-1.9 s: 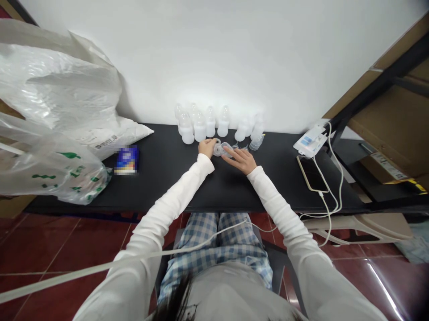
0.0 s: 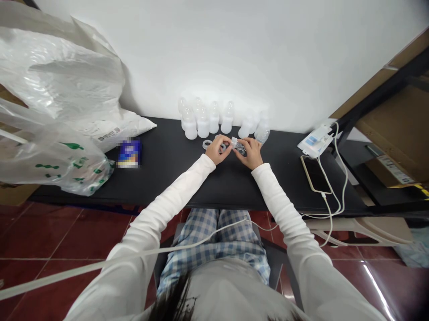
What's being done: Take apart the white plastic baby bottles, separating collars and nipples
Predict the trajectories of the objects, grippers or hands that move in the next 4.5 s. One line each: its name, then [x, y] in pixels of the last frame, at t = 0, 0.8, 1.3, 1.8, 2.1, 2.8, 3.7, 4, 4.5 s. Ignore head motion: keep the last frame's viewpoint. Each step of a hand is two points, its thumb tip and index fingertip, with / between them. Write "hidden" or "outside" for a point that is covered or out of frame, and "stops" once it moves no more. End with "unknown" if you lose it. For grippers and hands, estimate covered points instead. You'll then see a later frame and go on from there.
white screw collar: [233, 143] [233, 146] [225, 148] [213, 146] [213, 148] [217, 153] [216, 150] [215, 150] [210, 154]
clear silicone nipple: [239, 146] [238, 149] [232, 150] [250, 141] [251, 141] [250, 139] hidden hidden hidden
left hand: [234, 147]/[231, 143] [233, 147]/[236, 140] [224, 139]/[227, 146] [217, 146]/[215, 140] [215, 151]/[217, 147] [215, 151]/[217, 147] [218, 151]/[220, 143] [219, 151]/[219, 142] [198, 135]/[183, 124]
right hand: [233, 149]/[236, 141] [235, 149]/[234, 145] [233, 150]/[230, 148] [247, 140]/[249, 134] [251, 140]/[252, 133] [254, 142]/[247, 133] [246, 139]/[243, 135] [248, 139]/[245, 135] [248, 140]/[245, 138]

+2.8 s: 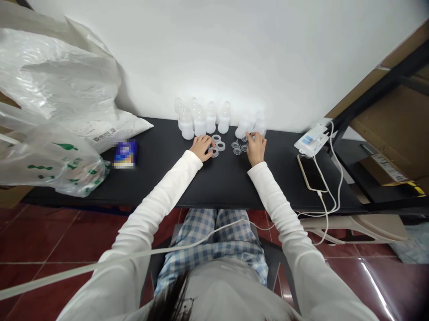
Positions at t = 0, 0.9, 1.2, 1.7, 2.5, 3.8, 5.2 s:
white plastic baby bottle: [187, 129] [187, 129] [187, 129] [187, 128] [220, 144] [211, 142] [231, 126]
clear bottle cap: [185, 114] [185, 114] [185, 114] [185, 113] [241, 144] [233, 143] [268, 137]
white screw collar: [186, 120] [186, 120] [186, 120] [186, 120] [234, 143] [226, 142] [267, 132]
clear silicone nipple: hidden hidden hidden hidden [239, 144] [231, 143] [268, 136]
left hand: [212, 151]/[215, 147] [215, 151]/[217, 143] [217, 151]/[217, 142] [195, 135]/[180, 124] [216, 148]/[220, 143] [202, 131]/[206, 138] [233, 135]/[227, 125]
right hand: [251, 142]/[245, 133] [244, 139]/[240, 135] [245, 139]/[243, 135] [245, 140]/[242, 138] [251, 137]/[241, 134] [226, 149]/[227, 139] [260, 132]/[271, 133]

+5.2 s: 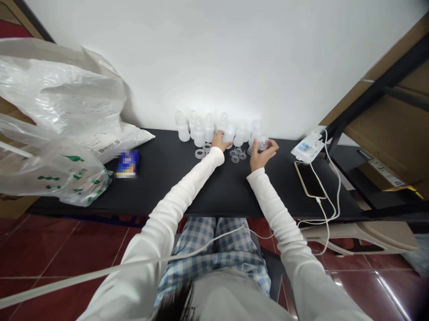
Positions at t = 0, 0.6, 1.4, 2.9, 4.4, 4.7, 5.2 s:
white plastic baby bottle: [229, 135] [238, 136] stops
clear bottle cap: [263, 145] [263, 145] [237, 155] [241, 154] [231, 154] stops
white screw collar: [262, 140] [261, 141] [232, 154] [236, 154] [225, 149] stops
clear silicone nipple: [263, 144] [262, 144] [236, 155] [240, 154] [229, 153] stops
left hand: [231, 144]/[224, 135] [233, 142]/[236, 136] [231, 152]/[227, 156] [234, 158]/[232, 159] [219, 148]/[221, 151] [223, 152]/[223, 154] [220, 149]/[219, 155]
right hand: [256, 140]/[266, 141] [255, 139]/[265, 139] [234, 150]/[234, 152] [241, 147]/[242, 152] [223, 158]/[227, 148] [229, 154]/[232, 147] [225, 153]/[227, 151]

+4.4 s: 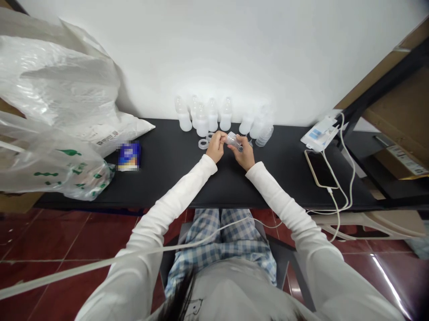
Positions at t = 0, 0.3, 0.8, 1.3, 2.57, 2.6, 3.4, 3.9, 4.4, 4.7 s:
clear bottle cap: [237, 144] [240, 142] [238, 143] [230, 144] [269, 129] stops
white screw collar: [231, 138] [233, 138] [230, 140] [222, 141] [218, 137] [218, 138] [231, 142] [221, 142] [187, 136] [193, 140]
clear silicone nipple: [235, 142] [238, 141] [236, 142] [228, 143] [225, 139] [224, 139] [237, 145] [233, 144] [257, 145] [255, 150]
left hand: [225, 137]/[226, 140] [229, 141]/[229, 143] [226, 137]/[224, 144] [219, 130]/[215, 142] [214, 129]/[214, 141] [214, 129]/[214, 141] [232, 143]/[232, 136] [219, 133]/[222, 139] [195, 135]/[189, 133] [195, 143]/[193, 140]
right hand: [228, 147]/[233, 136] [235, 144]/[238, 136] [230, 143]/[233, 140] [232, 148]/[226, 150] [263, 130]/[270, 119] [260, 131]/[266, 120] [233, 146]/[234, 143] [234, 146]/[232, 144] [255, 148]/[253, 142] [258, 152]/[253, 148]

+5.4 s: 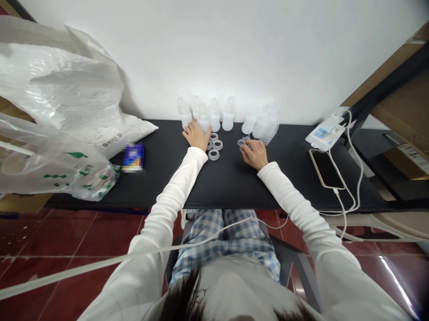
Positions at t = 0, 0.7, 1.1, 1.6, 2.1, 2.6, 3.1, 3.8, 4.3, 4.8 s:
white plastic baby bottle: [204, 124] [226, 136] [233, 141] [226, 145] [217, 138] [218, 138] [210, 121] [236, 122] [244, 125] [244, 126]
clear bottle cap: [203, 110] [246, 141] [253, 142] [247, 146] [238, 138] [241, 138] [270, 132] [280, 131] [276, 131] [245, 141]
white screw collar: [203, 116] [239, 139] [247, 142] [240, 146] [231, 138] [232, 139] [267, 125] [278, 125] [274, 125] [238, 139]
clear silicone nipple: hidden [244, 141] [242, 140] [240, 139] [238, 138] [239, 138] [270, 130] [279, 130] [275, 130] [243, 141]
left hand: [211, 126]/[199, 122] [225, 140]/[226, 130] [233, 148]/[228, 139] [222, 136]/[224, 139] [208, 129]/[213, 132] [209, 129]/[212, 132] [201, 115]/[211, 119] [238, 133]/[232, 124] [242, 131]/[238, 121] [241, 145]/[237, 145]
right hand: [242, 148]/[239, 148] [245, 139]/[242, 134] [257, 134]/[249, 141] [248, 137]/[243, 144] [230, 148]/[233, 136] [238, 142]/[238, 136] [260, 129]/[272, 127] [272, 126]/[282, 125] [267, 127]/[277, 125] [239, 143]/[245, 136]

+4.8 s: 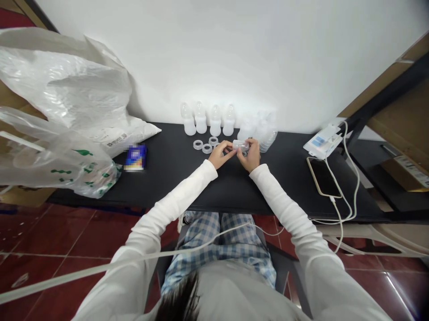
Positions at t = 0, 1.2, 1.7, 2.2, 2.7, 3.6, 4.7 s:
clear bottle cap: [244, 146] [232, 149] [238, 146] [233, 150] [281, 148] [274, 154] [274, 154]
white screw collar: [237, 144] [225, 147] [230, 145] [225, 148] [220, 144] [226, 146] [208, 158]
clear silicone nipple: [242, 146] [230, 148] [236, 146] [230, 149] [226, 145] [232, 148] [253, 155]
left hand: [240, 151]/[236, 150] [228, 137]/[219, 146] [231, 141]/[226, 147] [225, 138]/[217, 148] [218, 134]/[214, 144] [228, 143]/[225, 140] [212, 159]/[205, 154]
right hand: [239, 148]/[245, 142] [233, 153]/[226, 155] [232, 150]/[236, 141] [235, 153]/[227, 151] [275, 150]/[284, 142] [227, 150]/[230, 143] [249, 157]/[249, 153]

